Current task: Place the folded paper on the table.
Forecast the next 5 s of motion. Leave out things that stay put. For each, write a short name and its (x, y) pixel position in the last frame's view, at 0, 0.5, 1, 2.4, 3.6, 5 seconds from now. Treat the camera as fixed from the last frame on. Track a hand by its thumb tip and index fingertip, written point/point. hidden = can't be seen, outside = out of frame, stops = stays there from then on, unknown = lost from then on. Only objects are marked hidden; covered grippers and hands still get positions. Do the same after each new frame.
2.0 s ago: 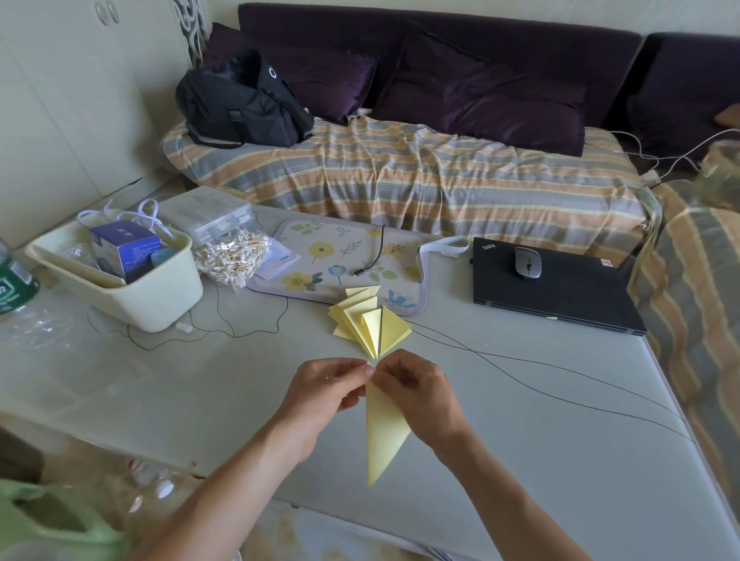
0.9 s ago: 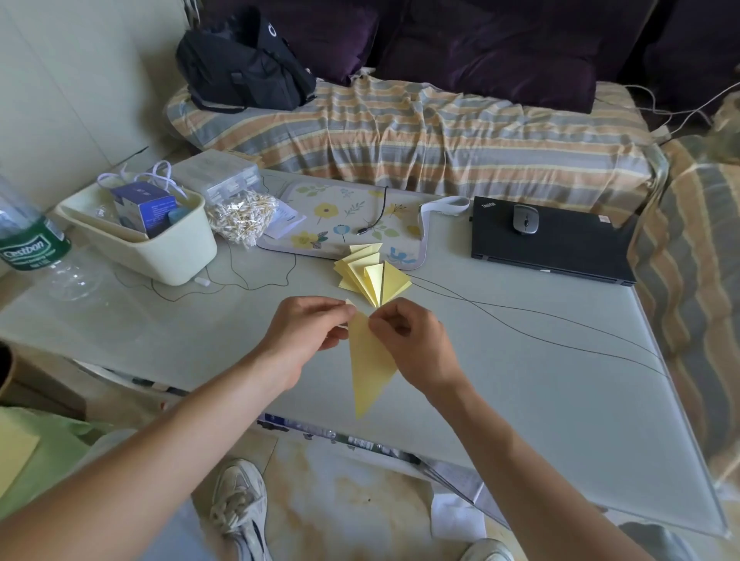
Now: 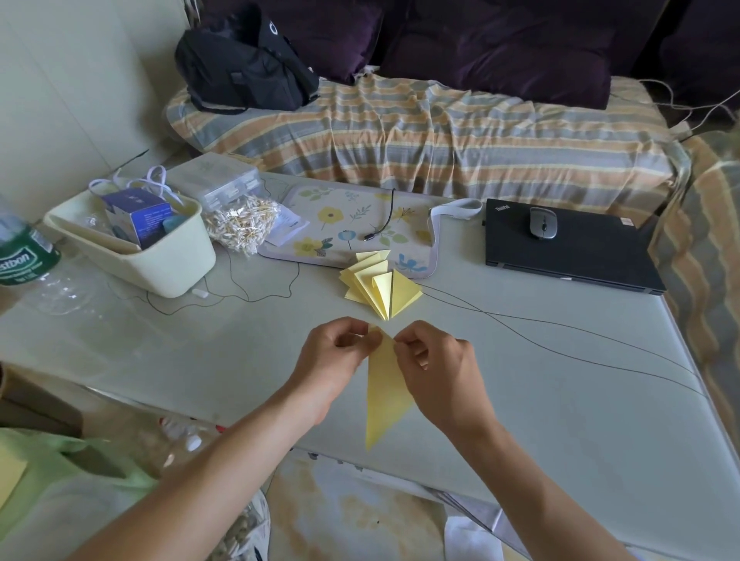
yellow folded paper triangle: (385, 389) (393, 374) (391, 397) (392, 396) (407, 391) (396, 402)
left hand: (378, 332)/(377, 336) (388, 343)/(386, 341) (393, 332)/(393, 349) (379, 335)/(388, 340) (377, 349)/(390, 345) (381, 338)/(381, 336)
right hand: (405, 344)/(398, 351) (404, 343)/(397, 347) (391, 334)/(399, 338) (396, 346)/(397, 354) (399, 347)/(400, 354) (393, 344)/(393, 342)

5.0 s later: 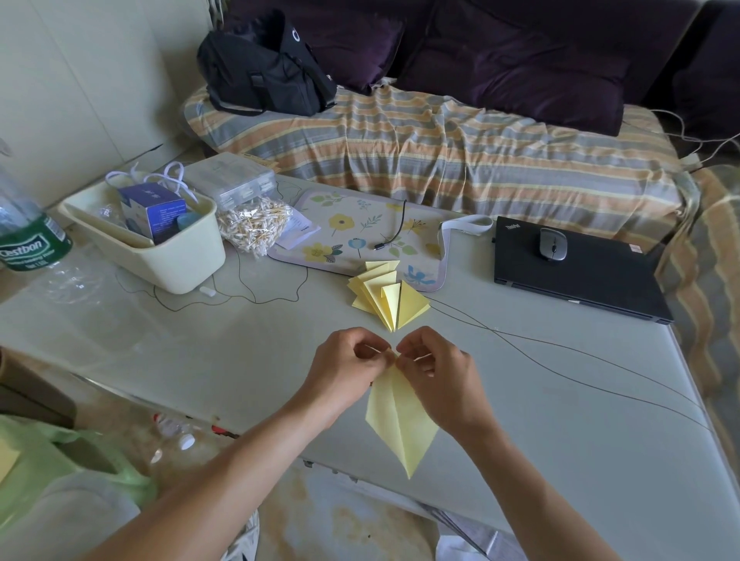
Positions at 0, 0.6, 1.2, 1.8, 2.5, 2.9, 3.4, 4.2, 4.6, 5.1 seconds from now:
yellow folded paper triangle: (401, 416) (391, 412) (381, 414) (386, 422) (395, 416) (408, 419) (393, 414) (388, 405) (387, 399) (390, 398)
left hand: (390, 350)/(390, 348) (391, 351)/(393, 349) (387, 357)/(393, 361) (388, 356)/(395, 362) (376, 352)/(384, 360) (380, 355)/(395, 357) (382, 356)/(388, 359) (378, 348)/(384, 350) (377, 339)/(380, 344) (375, 338)/(382, 340)
right hand: (402, 357)/(402, 355) (416, 353)/(404, 356) (398, 354)/(395, 364) (404, 355)/(401, 364) (402, 357)/(393, 361) (393, 359)/(402, 355) (400, 364)/(393, 357) (398, 361)/(394, 369) stops

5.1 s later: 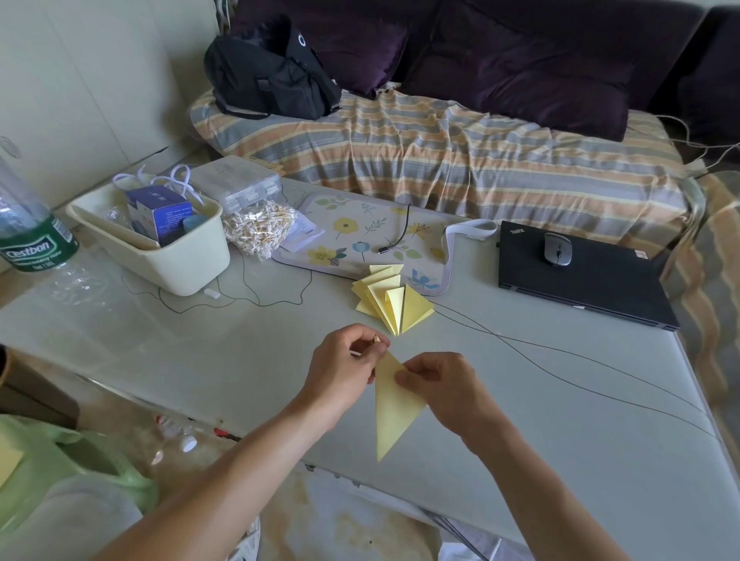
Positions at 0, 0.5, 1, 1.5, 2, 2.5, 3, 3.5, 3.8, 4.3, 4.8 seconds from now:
yellow folded paper triangle: (394, 403) (407, 396) (414, 387) (418, 388) (426, 397) (419, 403) (420, 401) (416, 387) (417, 381) (400, 378) (402, 393)
left hand: (379, 342)/(387, 344) (365, 352)/(383, 353) (368, 351)/(378, 348) (370, 349)/(377, 354) (386, 361)/(390, 364) (386, 366)/(395, 368) (385, 362)/(389, 366) (379, 352)/(380, 354) (379, 352)/(374, 338) (374, 334)/(381, 350) (385, 354)/(389, 361)
right hand: (400, 372)/(399, 379) (407, 368)/(405, 375) (420, 362)/(415, 368) (422, 358)/(416, 365) (409, 361)/(413, 370) (409, 365)/(410, 372) (411, 363)/(410, 370) (425, 356)/(422, 365) (419, 360)/(424, 350) (401, 364)/(395, 364) (402, 359)/(404, 367)

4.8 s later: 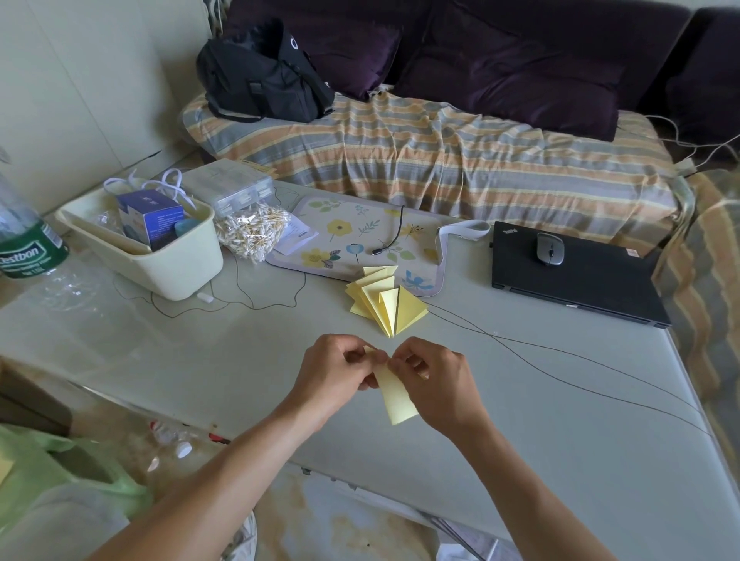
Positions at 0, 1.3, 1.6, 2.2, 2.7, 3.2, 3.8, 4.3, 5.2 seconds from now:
yellow folded paper triangle: (395, 394) (393, 406) (391, 406) (386, 384) (378, 366) (370, 361) (385, 382) (369, 402) (354, 418)
left hand: (378, 356)/(382, 363) (370, 344)/(383, 352) (370, 338)/(380, 353) (375, 346)/(378, 356) (371, 344)/(363, 362) (362, 337)/(352, 356) (365, 361)/(365, 359) (379, 373)/(374, 375) (386, 377)/(384, 380)
right hand: (395, 360)/(397, 368) (391, 363)/(394, 373) (389, 363)/(392, 373) (399, 360)/(399, 370) (404, 359)/(404, 373) (417, 364)/(411, 375) (431, 366)/(430, 376) (406, 377)/(398, 384) (397, 374)/(394, 380)

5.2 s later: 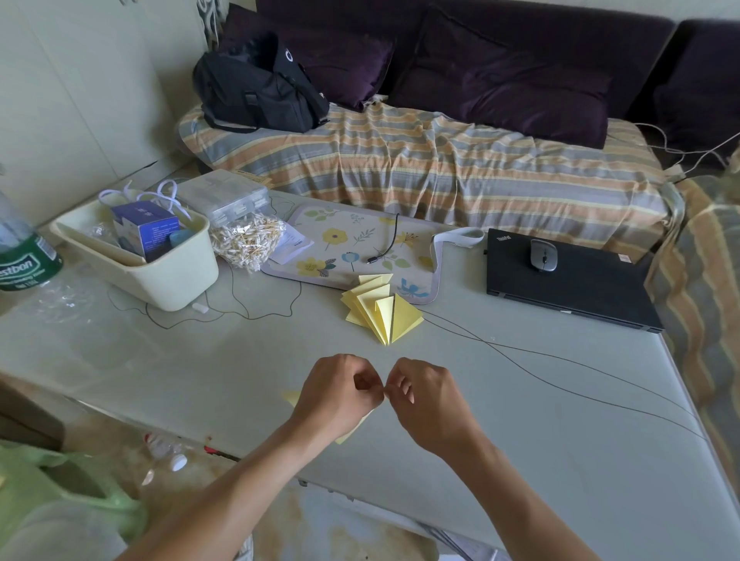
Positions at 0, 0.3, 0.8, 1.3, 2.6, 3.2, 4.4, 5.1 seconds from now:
yellow folded paper triangle: (350, 428) (351, 426) (362, 418) (369, 412) (378, 412) (384, 405) (385, 395) (381, 401)
left hand: (382, 386)/(380, 389) (383, 382)/(379, 386) (379, 381)/(378, 383) (381, 379)/(376, 384) (379, 377)/(380, 383) (379, 376)/(377, 380) (342, 374)/(358, 375) (356, 379)/(365, 382)
right hand: (393, 383)/(389, 389) (392, 380)/(396, 388) (393, 382)/(392, 387) (398, 384)/(398, 387) (393, 379)/(391, 384) (397, 379)/(392, 383) (400, 373)/(398, 376) (390, 392)/(387, 381)

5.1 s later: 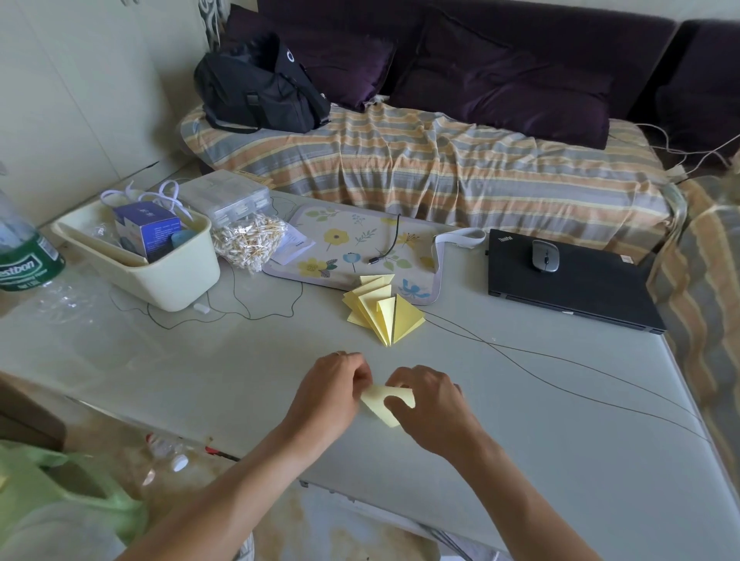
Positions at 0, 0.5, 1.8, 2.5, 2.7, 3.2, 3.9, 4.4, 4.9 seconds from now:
yellow folded paper triangle: (383, 403) (377, 404) (364, 415) (374, 408) (373, 413) (373, 400) (368, 388) (366, 390) (406, 302)
left hand: (357, 380)/(367, 383) (367, 368)/(365, 369) (380, 376)/(381, 381) (375, 378)/(376, 380) (378, 376)/(377, 381) (362, 374)/(370, 379) (342, 368)/(355, 373) (353, 367)/(357, 369) (358, 355)/(352, 334)
right hand: (392, 393)/(388, 382) (387, 385)/(389, 391) (390, 381)/(389, 384) (384, 379)/(383, 383) (390, 377)/(391, 382) (402, 373)/(396, 382) (420, 373)/(411, 379) (414, 381)/(407, 388) (423, 340)/(414, 342)

